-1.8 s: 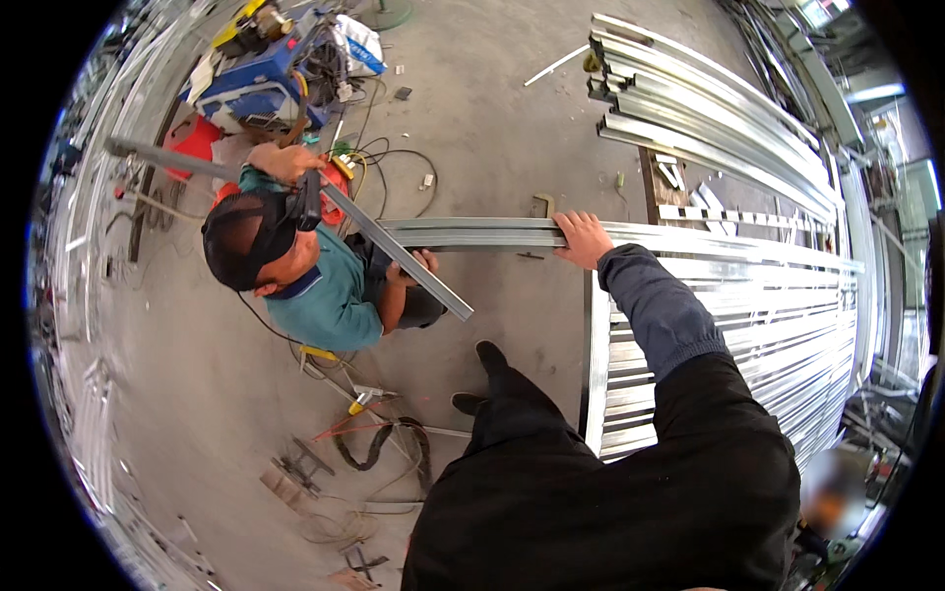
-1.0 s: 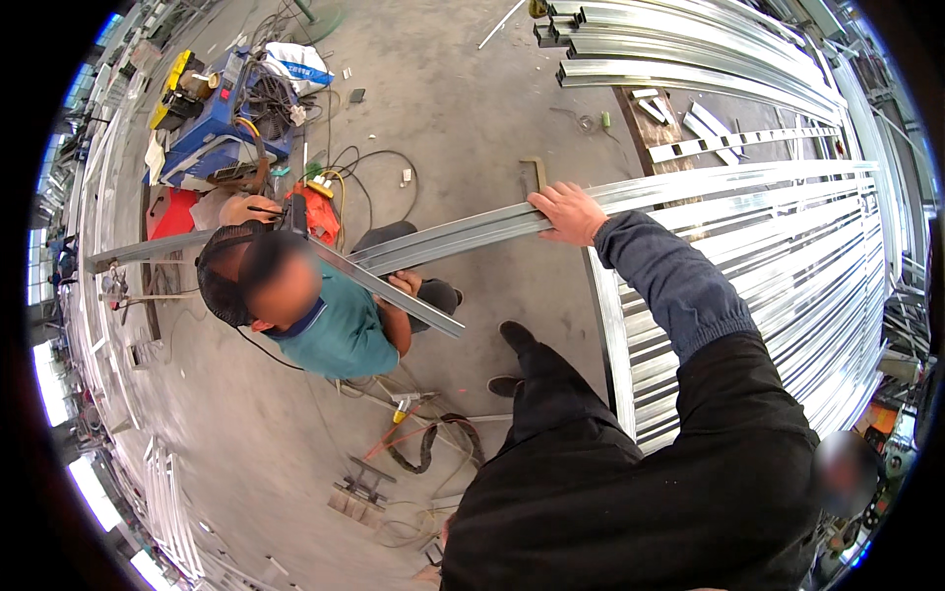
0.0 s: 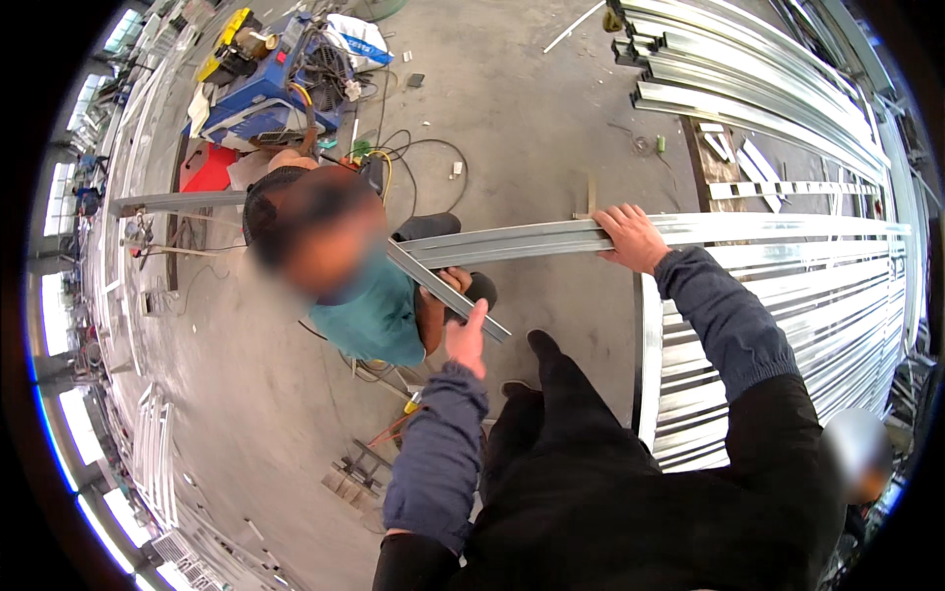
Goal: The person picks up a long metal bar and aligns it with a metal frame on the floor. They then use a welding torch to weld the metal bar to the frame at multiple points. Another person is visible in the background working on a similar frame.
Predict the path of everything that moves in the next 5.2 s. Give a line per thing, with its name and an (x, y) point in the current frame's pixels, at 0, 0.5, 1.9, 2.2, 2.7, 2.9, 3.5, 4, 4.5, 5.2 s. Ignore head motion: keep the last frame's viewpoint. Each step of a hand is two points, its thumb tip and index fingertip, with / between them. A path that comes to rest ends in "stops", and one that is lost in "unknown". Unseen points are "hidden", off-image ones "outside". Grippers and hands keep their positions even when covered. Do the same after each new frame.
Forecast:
short gray metal bar: (433, 282) (434, 281) (440, 269) (440, 262) (442, 262) (441, 262) (437, 272) (438, 273) (443, 274) (444, 281)
left hand: (480, 307)/(467, 305) (488, 300)/(473, 298) (497, 296)/(485, 293) (501, 292)/(493, 294) (504, 293)/(491, 293) (505, 294)/(496, 296) (498, 299)/(488, 299) (499, 302)/(487, 299) (501, 297)/(494, 302) (481, 523)/(478, 525)

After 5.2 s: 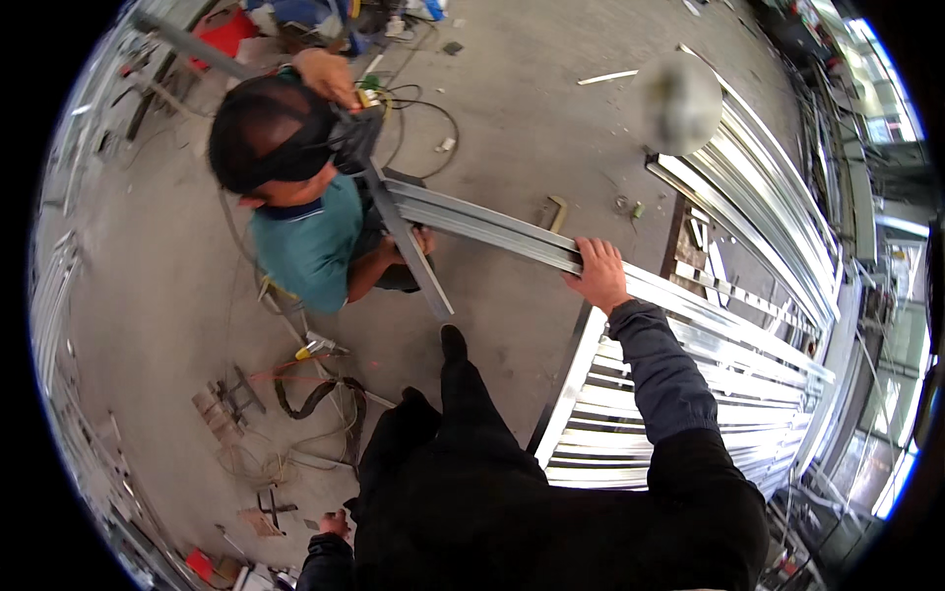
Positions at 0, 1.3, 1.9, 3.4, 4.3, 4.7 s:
welding torch with yellow-taped grip and hose: (312, 347) (312, 347) (308, 345) (192, 541) hidden hidden
left hand: (343, 499)/(339, 501) (377, 508)/(380, 505) (358, 480)/(365, 478) (275, 578)/(272, 563) unknown
right hand: (569, 271)/(579, 239) (325, 378)/(325, 353) (326, 426)/(327, 416) (221, 569)/(221, 563) outside/(354, 584) (371, 471)/(379, 472)

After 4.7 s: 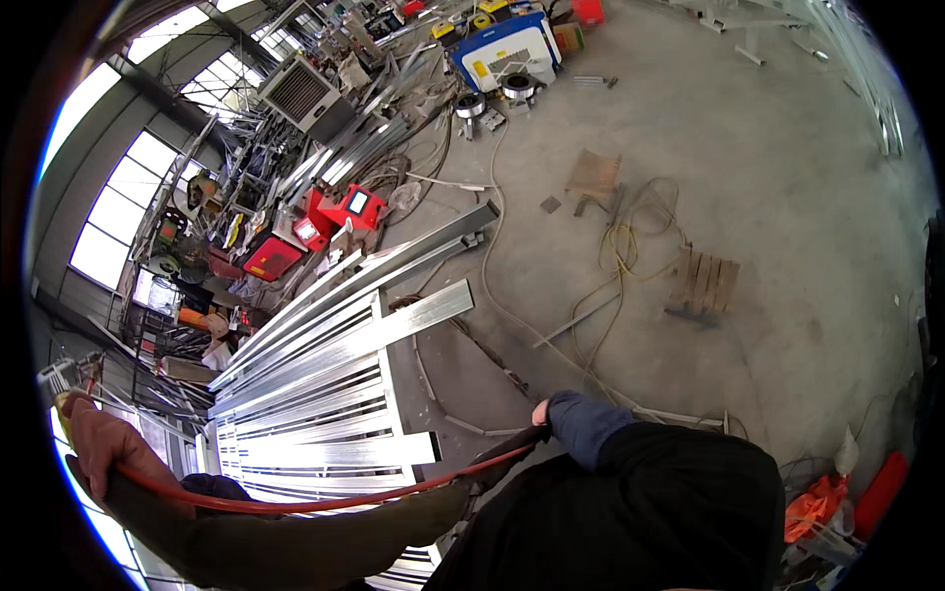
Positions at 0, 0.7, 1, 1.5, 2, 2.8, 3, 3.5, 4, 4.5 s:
welding torch with yellow-taped grip and hose: (62, 392) (262, 104) outside (562, 251) (704, 197) (723, 432) (707, 458) hidden hidden outside
right hand: (548, 436)/(542, 435) (769, 372)/(766, 373) (864, 339)/(857, 332) (837, 320)/(825, 314) (816, 233)/(790, 235) (614, 408)/(626, 426) (623, 398)/(624, 401) (802, 271)/(798, 270) (879, 304)/(871, 303) (742, 374)/(720, 367)

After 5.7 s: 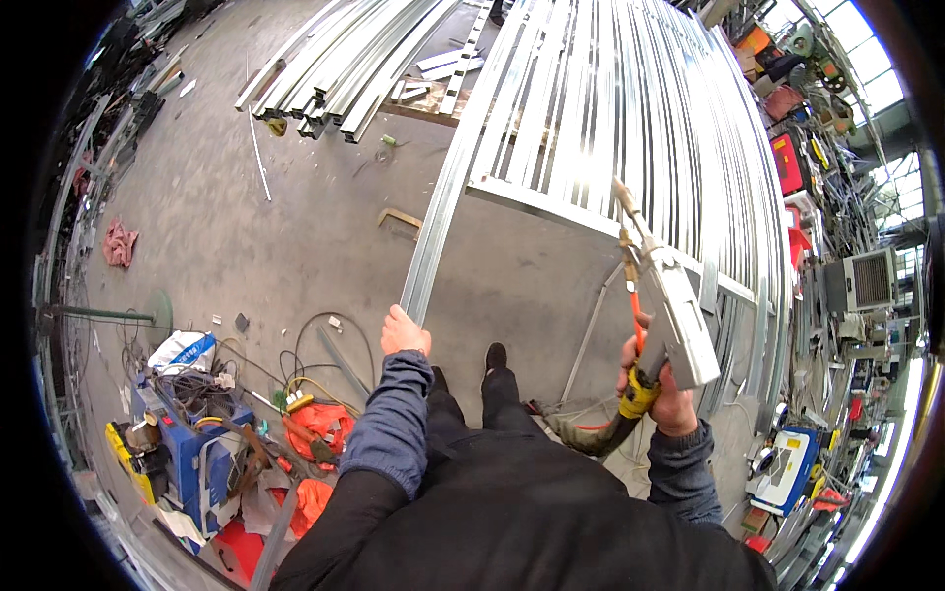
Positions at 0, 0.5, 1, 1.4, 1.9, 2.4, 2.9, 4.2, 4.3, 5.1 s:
welding torch with yellow-taped grip and hose: (667, 332) (586, 237) (505, 218) (486, 228) (484, 231) (483, 231) (483, 231) (515, 229) (525, 232) (592, 268)
right hand: (672, 368)/(639, 313) (597, 250)/(563, 249) (521, 225)/(491, 238) (499, 236)/(474, 247) (497, 238)/(470, 248) (496, 239)/(470, 248) (495, 241)/(469, 250) (532, 241)/(495, 249) (546, 241)/(504, 249) (607, 277)/(567, 290)

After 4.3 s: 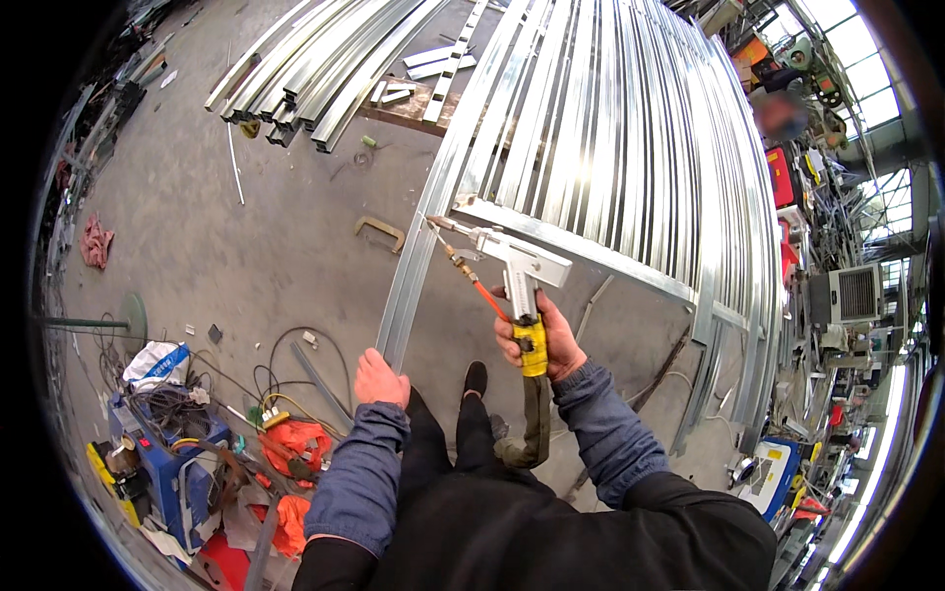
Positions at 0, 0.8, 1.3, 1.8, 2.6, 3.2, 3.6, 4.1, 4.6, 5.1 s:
welding torch with yellow-taped grip and hose: (520, 276) (596, 327) (612, 345) (600, 357) (607, 365) (495, 382) (428, 380) (357, 301) (358, 273) (362, 267)
left hand: (394, 376)/(377, 361) (406, 377)/(372, 353) (408, 372)/(366, 344) (520, 368)/(514, 282) (509, 331)/(542, 318) (390, 349)/(418, 350) (400, 353)/(406, 355) stops
right hand: (543, 288)/(494, 294) (612, 335)/(567, 353) (630, 351)/(583, 367) (619, 358)/(569, 382) (616, 361)/(570, 388) (486, 415)/(468, 413) (414, 418)/(426, 389) (339, 324)/(368, 314) (340, 293)/(368, 299) (343, 286)/(373, 294)

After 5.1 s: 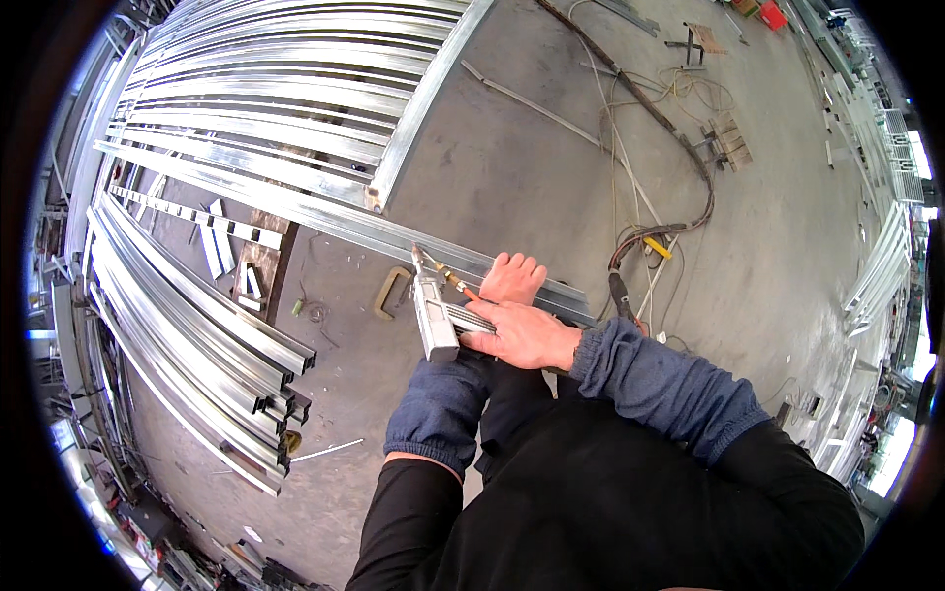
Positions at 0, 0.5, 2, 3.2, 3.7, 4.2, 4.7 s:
welding torch with yellow-taped grip and hose: (444, 318) (442, 317) (444, 312) (521, 329) (645, 350) (617, 376) (600, 367)
right hand: (467, 339)/(472, 307) (462, 339)/(472, 311) (464, 335)/(473, 309) (550, 356)/(541, 314) (669, 375)/(655, 338) (645, 397)/(632, 373) (625, 390)/(615, 365)

